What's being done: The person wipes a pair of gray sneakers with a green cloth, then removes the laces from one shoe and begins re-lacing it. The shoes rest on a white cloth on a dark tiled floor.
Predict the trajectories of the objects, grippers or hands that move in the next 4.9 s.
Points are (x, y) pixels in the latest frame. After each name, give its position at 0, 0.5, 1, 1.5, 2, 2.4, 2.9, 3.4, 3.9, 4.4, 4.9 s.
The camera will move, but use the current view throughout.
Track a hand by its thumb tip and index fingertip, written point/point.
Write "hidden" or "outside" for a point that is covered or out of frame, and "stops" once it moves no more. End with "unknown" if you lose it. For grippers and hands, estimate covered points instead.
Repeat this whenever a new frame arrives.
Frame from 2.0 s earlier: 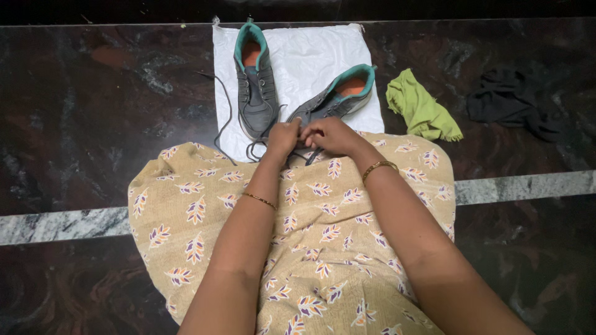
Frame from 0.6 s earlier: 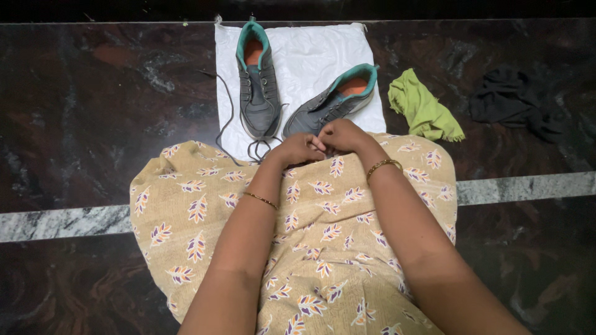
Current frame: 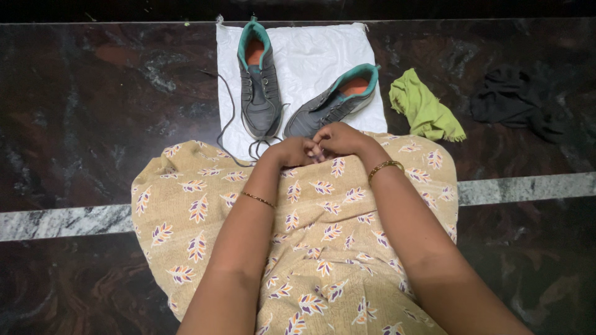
gray sneaker with teal lining: (333, 102) (333, 102) (333, 102) (333, 102) (333, 102) (333, 102) (333, 102) (333, 102) (333, 102) (333, 102) (315, 108)
green cloth: (424, 108) (424, 108) (424, 108) (424, 108) (424, 108) (424, 108) (421, 98) (418, 97) (417, 96) (406, 86) (331, 107)
dark gray shoelace: (299, 153) (273, 152) (276, 152) (228, 113) (189, 122) stops
left hand: (315, 169)/(321, 161) (253, 124)/(251, 123) (263, 136)/(260, 134) (208, 93)/(198, 87) (247, 110)/(225, 102) (319, 140)/(314, 118) (379, 156)/(387, 126) (411, 149)/(426, 128) (369, 143)/(375, 125) (286, 130)/(279, 109) (284, 140)/(275, 122)
right hand: (321, 145)/(315, 149) (315, 144)/(309, 142) (315, 144)/(309, 142) (316, 143)/(309, 140) (322, 130)/(315, 129) (371, 95)/(366, 91) (424, 89)/(425, 79) (417, 102)/(416, 104) (418, 98)/(424, 94) (405, 84)/(409, 80) (330, 100)/(331, 97)

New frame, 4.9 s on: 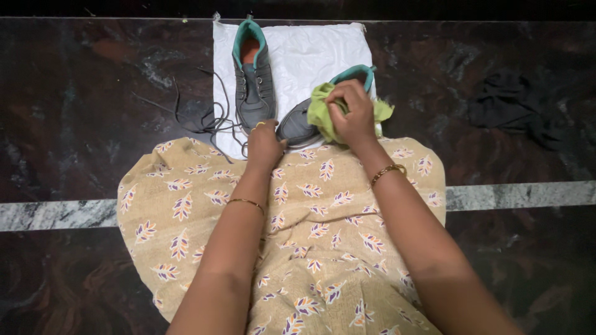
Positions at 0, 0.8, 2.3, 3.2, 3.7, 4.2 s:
gray sneaker with teal lining: (317, 110) (330, 100) (327, 103) (328, 102) (328, 101) (326, 98)
green cloth: (333, 111) (334, 123) (332, 136) (337, 133) (344, 130) (346, 124)
left hand: (286, 142)/(276, 123) (287, 147)/(279, 134) (289, 146)/(277, 132) (287, 146)/(280, 129) (287, 143)/(282, 129) (314, 149)/(316, 120)
right hand: (332, 103)/(334, 100) (303, 141)/(283, 128) (313, 159)/(295, 149) (314, 156)/(301, 148) (335, 132)/(329, 128) (343, 119)/(354, 93)

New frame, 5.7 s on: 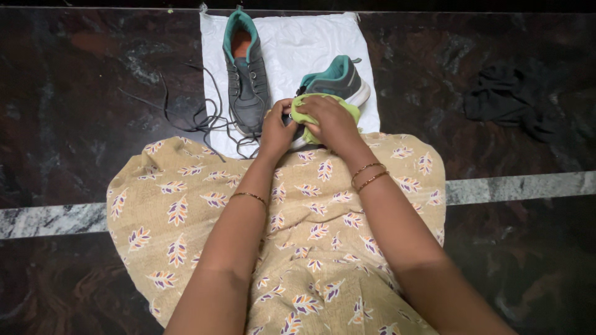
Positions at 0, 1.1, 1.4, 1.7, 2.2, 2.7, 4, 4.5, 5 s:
gray sneaker with teal lining: (326, 93) (325, 99) (325, 100) (319, 101) (318, 99) (315, 98) (316, 96) (314, 99) (317, 110)
green cloth: (323, 110) (327, 110) (326, 119) (342, 115) (355, 117) (342, 113) (339, 120) (332, 111) (341, 123)
left hand: (297, 119)/(293, 101) (299, 117)/(301, 109) (297, 117)/(301, 109) (292, 113)/(295, 105) (291, 112)/(292, 103) (288, 112)/(290, 104) (286, 111)/(288, 105) (300, 121)/(295, 108) (309, 129)/(308, 118)
right hand: (307, 125)/(301, 109) (325, 120)/(318, 115) (320, 133)/(311, 129) (343, 109)/(336, 102) (361, 101)/(348, 93) (346, 108)/(333, 97) (327, 134)/(313, 126) (339, 110)/(326, 95) (336, 120)/(337, 90)

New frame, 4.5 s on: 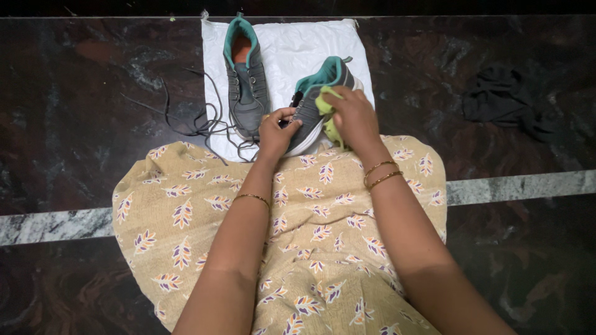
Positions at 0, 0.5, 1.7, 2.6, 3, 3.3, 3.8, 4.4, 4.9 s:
gray sneaker with teal lining: (313, 102) (316, 113) (309, 104) (304, 103) (299, 99) (300, 98) (312, 100) (313, 99) (306, 93)
green cloth: (331, 114) (340, 126) (351, 102) (340, 108) (317, 122) (321, 129) (344, 132) (342, 138) (333, 143)
left hand: (299, 124)/(294, 112) (308, 132)/(308, 121) (306, 122)/(302, 117) (293, 117)/(291, 112) (283, 112)/(280, 108) (283, 111)/(280, 107) (285, 113)/(285, 108) (279, 108)/(268, 91) (314, 120)/(292, 83)
right hand: (337, 113)/(325, 99) (335, 123)/(335, 94) (366, 84)/(378, 58) (348, 91)/(352, 67) (322, 124)/(309, 106) (324, 119)/(323, 106) (349, 91)/(360, 64) (342, 103)/(365, 82) (344, 107)/(354, 83)

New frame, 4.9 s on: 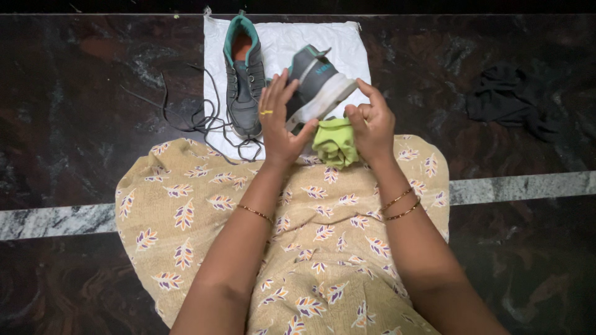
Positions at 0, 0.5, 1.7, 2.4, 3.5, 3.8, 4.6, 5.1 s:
gray sneaker with teal lining: (309, 91) (295, 90) (297, 104) (307, 110) (322, 100) (317, 107) (307, 107) (307, 107)
green cloth: (335, 141) (327, 152) (335, 122) (340, 130) (355, 108) (351, 111) (334, 104) (335, 106)
left hand: (317, 118)/(295, 81) (315, 103)/(270, 70) (312, 124)/(274, 85) (322, 136)/(291, 88) (309, 125)/(301, 99) (300, 120)/(291, 112) (291, 116)/(285, 115) (287, 115)/(280, 115)
right hand: (347, 105)/(357, 81) (333, 132)/(328, 103) (345, 114)/(332, 97) (350, 114)/(334, 100) (322, 119)/(331, 107) (318, 124)/(325, 111) (307, 133)/(300, 117) (321, 125)/(317, 111)

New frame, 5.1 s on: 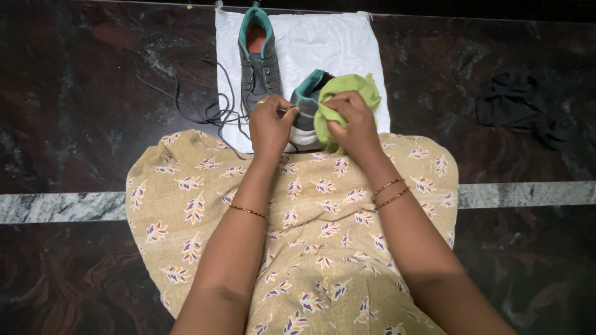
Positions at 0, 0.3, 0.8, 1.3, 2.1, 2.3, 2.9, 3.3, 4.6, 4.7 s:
green cloth: (346, 102) (352, 105) (355, 106) (353, 112) (357, 107) (355, 108) (351, 114) (354, 110) (346, 121) (346, 121)
left hand: (296, 110)/(289, 110) (292, 114)/(284, 114) (289, 120)/(284, 111) (307, 128)/(298, 115) (303, 121)/(292, 116) (299, 121)/(290, 116) (294, 120)/(286, 114) stops
right hand: (330, 121)/(327, 107) (339, 124)/(334, 113) (337, 127)/(331, 112) (355, 109)/(353, 95) (332, 111)/(326, 92) (327, 130)/(329, 95) (327, 138)/(310, 115) (336, 123)/(325, 96) (327, 152)/(304, 134) (327, 149)/(310, 133)

